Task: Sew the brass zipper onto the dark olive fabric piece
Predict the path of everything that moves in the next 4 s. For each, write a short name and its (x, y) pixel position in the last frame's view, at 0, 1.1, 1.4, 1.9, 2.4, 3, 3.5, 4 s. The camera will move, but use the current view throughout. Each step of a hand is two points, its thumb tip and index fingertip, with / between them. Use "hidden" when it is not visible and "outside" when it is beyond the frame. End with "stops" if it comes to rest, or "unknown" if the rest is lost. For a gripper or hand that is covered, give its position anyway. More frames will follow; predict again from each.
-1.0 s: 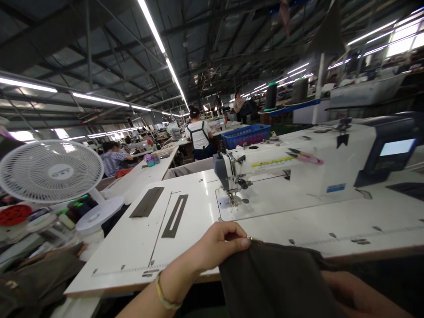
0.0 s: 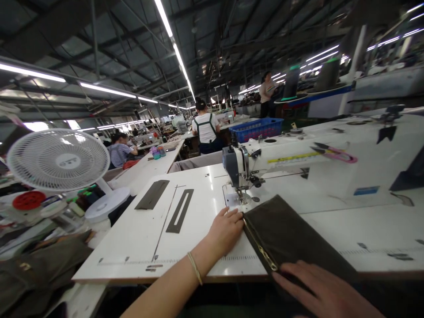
dark olive fabric piece with brass zipper: (291, 238) (296, 234) (289, 224) (291, 226) (283, 227) (287, 233) (286, 231) (287, 238)
slotted olive fabric strip: (180, 210) (180, 210) (180, 210) (180, 210) (183, 212) (207, 233) (220, 241) (257, 246)
left hand: (245, 224)/(246, 222) (276, 262)/(254, 206) (276, 263)/(254, 206) (275, 261)/(262, 222) (186, 224)/(187, 216) (210, 276)/(208, 228) (211, 233)/(219, 224) (246, 221)/(251, 214)

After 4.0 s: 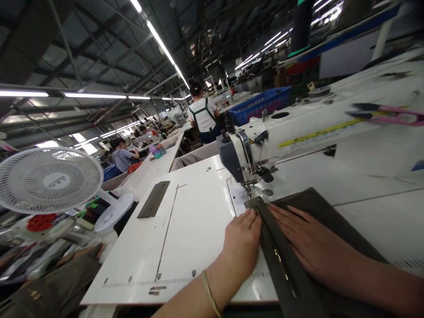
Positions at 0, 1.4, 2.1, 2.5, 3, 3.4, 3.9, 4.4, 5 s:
dark olive fabric piece with brass zipper: (318, 247) (306, 224) (312, 223) (311, 227) (312, 236) (297, 214) (293, 204) stops
slotted olive fabric strip: (276, 254) (269, 235) (265, 232) (268, 236) (271, 242) (265, 225) (264, 216) stops
left hand: (258, 226)/(263, 215) (250, 224)/(265, 212) (251, 222)/(262, 212) (251, 219)/(260, 213) (259, 221)/(263, 221) (257, 208)/(258, 209) (254, 200)/(257, 203) stops
right hand: (280, 237)/(260, 216) (270, 231)/(254, 205) (271, 227)/(255, 207) (265, 228)/(255, 207) (279, 234)/(257, 215) (278, 220)/(255, 203) (279, 215)/(255, 203) (278, 213)/(252, 198) (279, 214)/(253, 198)

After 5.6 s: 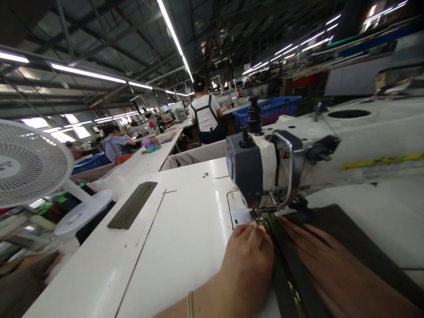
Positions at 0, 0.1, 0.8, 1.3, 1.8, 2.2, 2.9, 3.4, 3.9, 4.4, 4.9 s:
dark olive fabric piece with brass zipper: (338, 261) (341, 261) (340, 262) (359, 284) (362, 284) (362, 283) (337, 245) (323, 228) (323, 231) (317, 230) (322, 232)
slotted olive fabric strip: (286, 269) (289, 270) (285, 268) (278, 268) (284, 263) (285, 265) (276, 242) (270, 222) (264, 225) (271, 235) (281, 235)
left hand: (272, 242)/(273, 243) (272, 243)/(274, 242) (259, 235)/(261, 236) (261, 239)/(268, 234) (260, 248)/(268, 238) (271, 266)/(274, 255) (260, 242)/(266, 235) (253, 238)/(262, 230) (264, 253)/(270, 244) (259, 257)/(266, 240) (270, 253)/(275, 242)
right hand: (306, 265)/(272, 237) (306, 264)/(272, 234) (311, 265)/(277, 237) outside outside outside (304, 289)/(285, 292) (290, 263)/(273, 265) (280, 242)/(268, 234) (280, 221)/(273, 230) (283, 216)/(280, 221)

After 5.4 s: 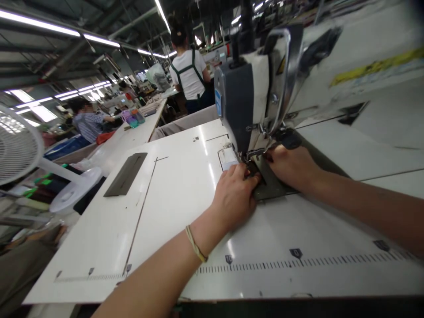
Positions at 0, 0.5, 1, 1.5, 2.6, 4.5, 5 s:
dark olive fabric piece with brass zipper: (297, 163) (303, 164) (298, 162) (294, 153) (287, 153) (329, 176) (310, 194)
slotted olive fabric strip: (262, 175) (257, 173) (255, 169) (253, 160) (250, 164) (283, 164) (294, 166)
left hand: (252, 191)/(260, 180) (245, 191)/(259, 184) (255, 185)/(257, 184) (242, 175)/(246, 175) (244, 177)/(247, 177) (267, 192)/(269, 209) (361, 228)/(363, 200)
right hand: (266, 161)/(267, 170) (279, 199)/(262, 200) (268, 195)/(261, 201) (264, 177)/(254, 184) (272, 166)/(251, 169) unknown

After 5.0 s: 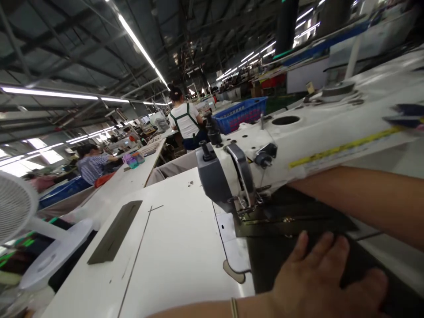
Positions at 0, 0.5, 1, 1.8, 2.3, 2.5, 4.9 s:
dark olive fabric piece with brass zipper: (318, 261) (326, 269) (331, 271) (332, 270) (320, 262) (314, 258) (311, 280)
slotted olive fabric strip: (291, 222) (280, 219) (293, 212) (294, 210) (288, 208) (286, 205) hidden
left hand: outside/(377, 273) (249, 250)/(251, 242) (240, 230)/(245, 231) (248, 232)/(249, 236) (245, 232)/(245, 234) (243, 231)/(242, 234) (247, 236)/(248, 239)

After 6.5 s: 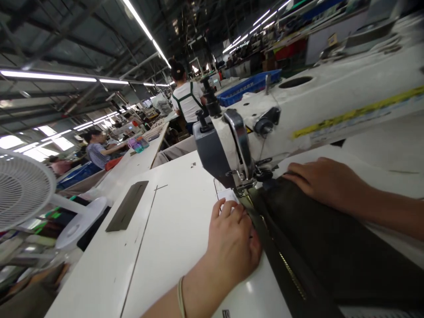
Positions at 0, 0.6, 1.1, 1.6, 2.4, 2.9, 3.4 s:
dark olive fabric piece with brass zipper: (325, 247) (313, 238) (325, 240) (315, 238) (316, 246) (315, 240) (310, 228)
slotted olive fabric strip: (282, 256) (272, 247) (274, 254) (272, 248) (264, 242) (265, 238) (262, 233)
left hand: (253, 235)/(254, 231) (243, 234)/(248, 207) (246, 231)/(258, 217) (248, 228)/(256, 217) (254, 248)/(263, 235) (254, 244)/(262, 236) (248, 233)/(259, 225)
right hand: (286, 176)/(294, 180) (264, 214)/(248, 203) (261, 215)/(249, 200) (261, 213)/(248, 202) (303, 302)/(268, 275) (314, 286)/(272, 280) (298, 270)/(266, 265)

